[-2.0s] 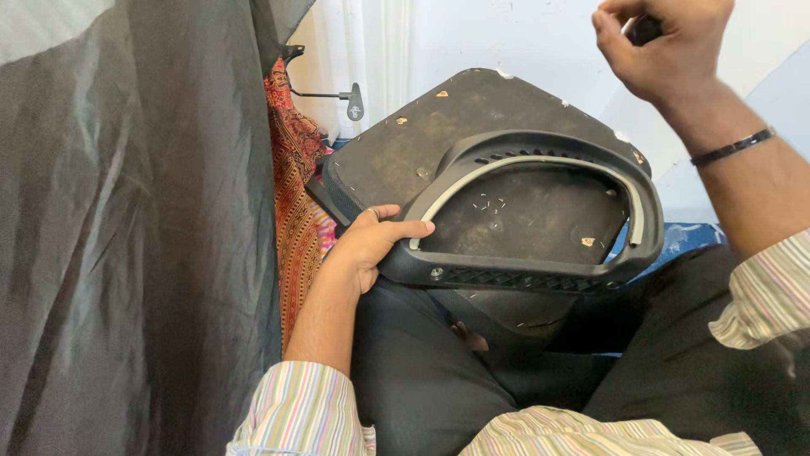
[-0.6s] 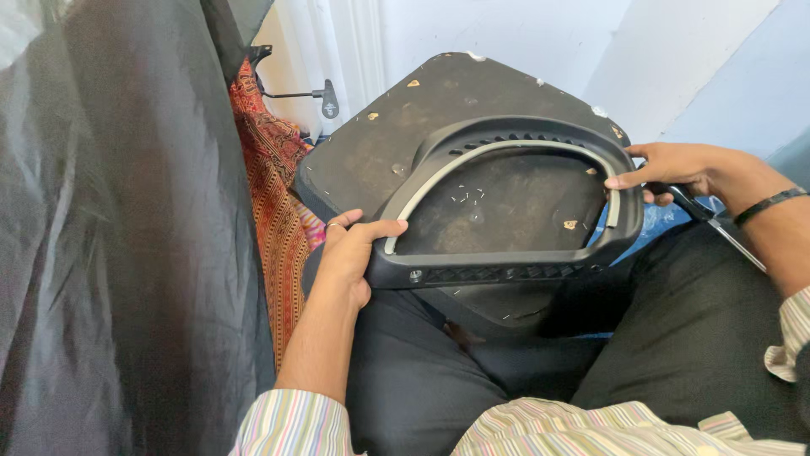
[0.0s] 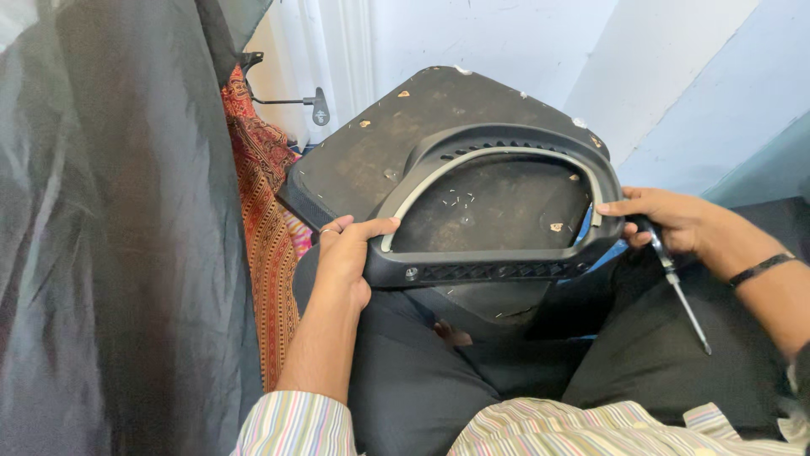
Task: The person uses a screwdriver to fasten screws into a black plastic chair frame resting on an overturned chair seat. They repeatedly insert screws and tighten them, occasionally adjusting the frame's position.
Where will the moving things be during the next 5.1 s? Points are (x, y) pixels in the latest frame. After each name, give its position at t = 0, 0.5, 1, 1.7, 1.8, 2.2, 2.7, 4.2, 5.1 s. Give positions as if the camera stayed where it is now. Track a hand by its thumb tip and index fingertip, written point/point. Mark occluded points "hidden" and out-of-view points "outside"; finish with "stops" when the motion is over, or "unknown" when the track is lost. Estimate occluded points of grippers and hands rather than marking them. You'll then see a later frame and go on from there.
black plastic armrest frame with silver trim: (496, 208) (492, 203) (492, 203) (536, 96) (536, 93) (557, 70) (520, 46) (498, 169) (472, 186)
black-handled screwdriver: (668, 269) (653, 283) (641, 282) (659, 200) (663, 194) (675, 174) (623, 85) (649, 241) (708, 185)
left hand: (392, 224)/(351, 214) (394, 229)/(352, 212) (401, 220)/(358, 216) (412, 97)/(363, 120) (430, 45)/(358, 62) outside/(377, 3) (340, 20)/(412, 58) (393, 191)/(390, 218) (398, 209)/(395, 216)
right hand: (600, 205)/(594, 205) (600, 212)/(594, 216) (589, 200)/(596, 211) (657, 98)/(659, 126) (661, 89)/(663, 116) (678, 62)/(679, 86) (570, 123)/(593, 109) (485, 277)/(471, 218) (598, 213)/(561, 198)

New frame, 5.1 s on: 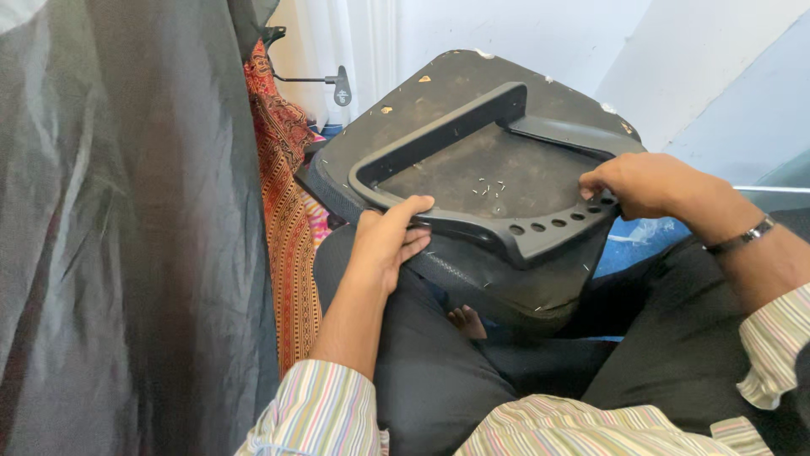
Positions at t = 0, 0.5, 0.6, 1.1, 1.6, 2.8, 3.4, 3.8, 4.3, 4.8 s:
black plastic armrest frame with silver trim: (500, 177) (500, 179) (507, 180) (508, 183) (507, 184) (520, 179) (522, 180) (521, 183) (519, 189) (519, 193)
black-handled screwdriver: (759, 189) (638, 171) (618, 168) (529, 156) hidden (500, 221) (493, 219) (500, 219) (484, 124) (468, 114)
small metal screw: hidden hidden hidden hidden (513, 184) (428, 222) (423, 221) hidden hidden hidden
left hand: (423, 198)/(418, 204) (385, 206)/(424, 219) (389, 209)/(432, 222) (384, 211)/(432, 224) (387, 211)/(433, 226) (426, 224)/(439, 222) (431, 223)/(445, 224) (429, 222)/(445, 221) (417, 214)/(436, 219) (391, 211)/(428, 213)
right hand: (633, 213)/(593, 195) (552, 184)/(539, 177) (523, 181)/(514, 173) (506, 168)/(509, 163) (520, 183)/(515, 178) (437, 221)/(433, 223) (430, 219)/(432, 221) (433, 218)/(443, 223) (477, 94)/(472, 69) (467, 119)/(495, 35)

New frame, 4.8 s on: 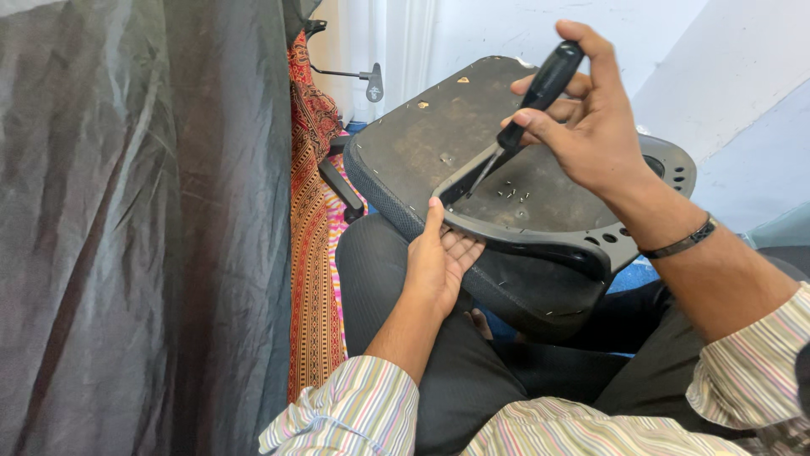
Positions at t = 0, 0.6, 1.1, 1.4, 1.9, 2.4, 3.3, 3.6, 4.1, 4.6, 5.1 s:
black-handled screwdriver: (525, 111) (488, 132) (486, 131) (485, 129) (474, 140) (466, 137) (479, 138) (483, 132) (487, 130) (478, 135) (468, 135)
right hand: (522, 116)/(564, 36) (485, 139)/(504, 51) (483, 138)/(498, 54) (479, 138)/(492, 54) (484, 147)/(462, 83) (463, 148)/(446, 77) (473, 133)/(473, 93) (484, 110)/(485, 64) (513, 105)/(495, 62) (504, 107)/(489, 77) (487, 114)/(472, 71)

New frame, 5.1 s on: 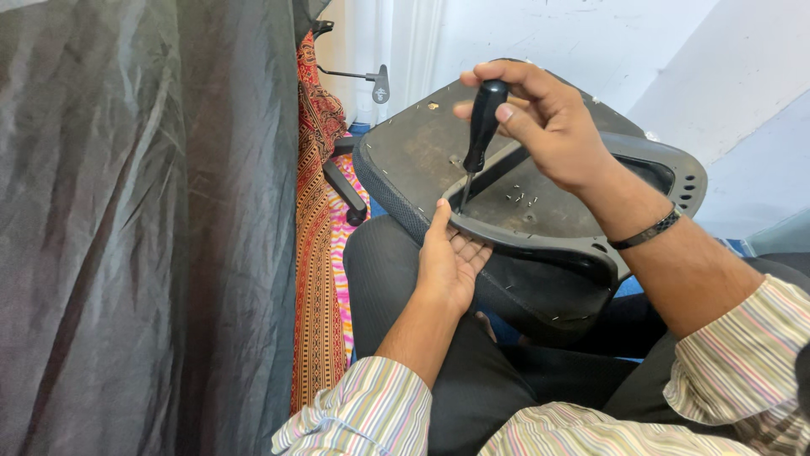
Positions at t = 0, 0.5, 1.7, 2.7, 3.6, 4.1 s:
black-handled screwdriver: (480, 138) (483, 138) (499, 135) (502, 141) (497, 139) (494, 138)
right hand: (499, 118)/(485, 75) (501, 110)/(488, 71) (503, 121)/(510, 68) (511, 140)/(515, 78) (498, 131)/(508, 79) (499, 139)/(506, 77)

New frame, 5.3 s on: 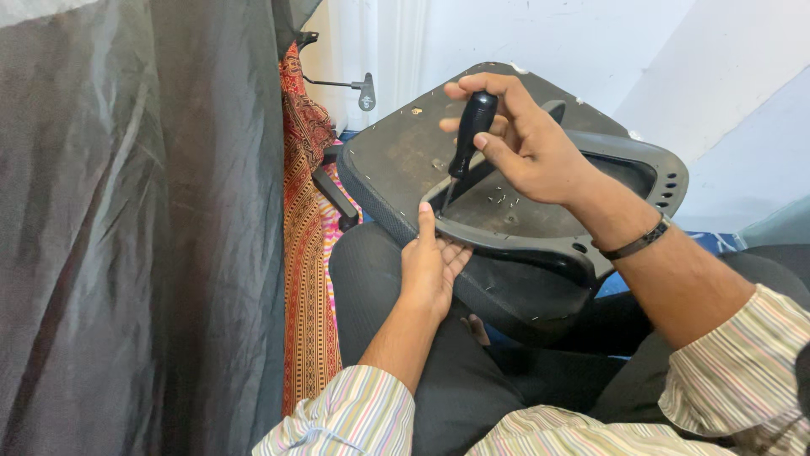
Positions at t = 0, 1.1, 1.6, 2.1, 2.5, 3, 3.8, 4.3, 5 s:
black-handled screwdriver: (467, 146) (453, 147) (449, 151) (456, 146) (455, 141) (466, 142) (476, 162) (481, 147) (456, 150)
right hand: (474, 142)/(466, 90) (460, 142)/(455, 95) (451, 149)/(439, 100) (461, 139)/(455, 93) (446, 137)/(446, 78) (450, 131)/(459, 75) (474, 145)/(493, 122) (470, 140)/(469, 112) (453, 150)/(446, 99)

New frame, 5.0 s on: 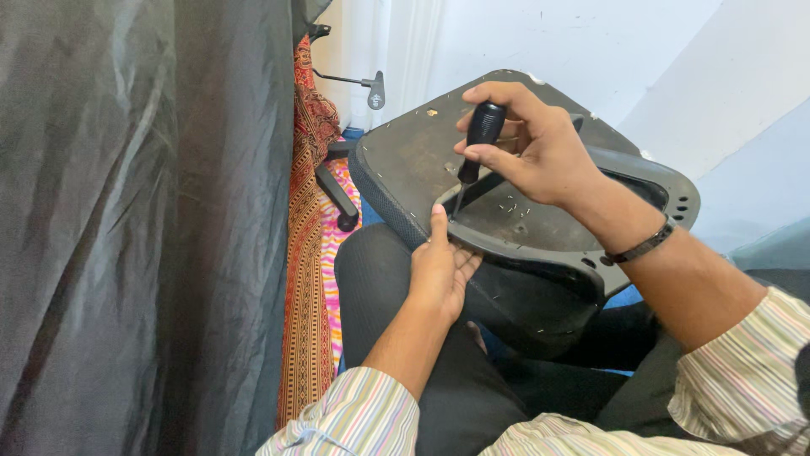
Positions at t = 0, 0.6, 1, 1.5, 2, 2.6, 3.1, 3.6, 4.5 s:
black-handled screwdriver: (476, 152) (482, 141) (490, 135) (486, 137) (477, 142) (498, 140) (495, 138) (494, 141) (643, 111)
left hand: (435, 209)/(468, 219) (437, 208)/(472, 219) (438, 207)/(472, 220) (440, 208)/(473, 219) (440, 208)/(473, 219) (438, 207)/(472, 220) (440, 206)/(473, 219) (441, 205)/(475, 218) (473, 212)/(475, 211)
right hand: (473, 152)/(470, 99) (477, 126)/(486, 83) (485, 125)/(496, 72) (484, 129)/(500, 75) (468, 138)/(482, 82) (501, 130)/(513, 79) (504, 136)/(514, 77) (505, 130)/(516, 79) (612, 100)/(621, 77)

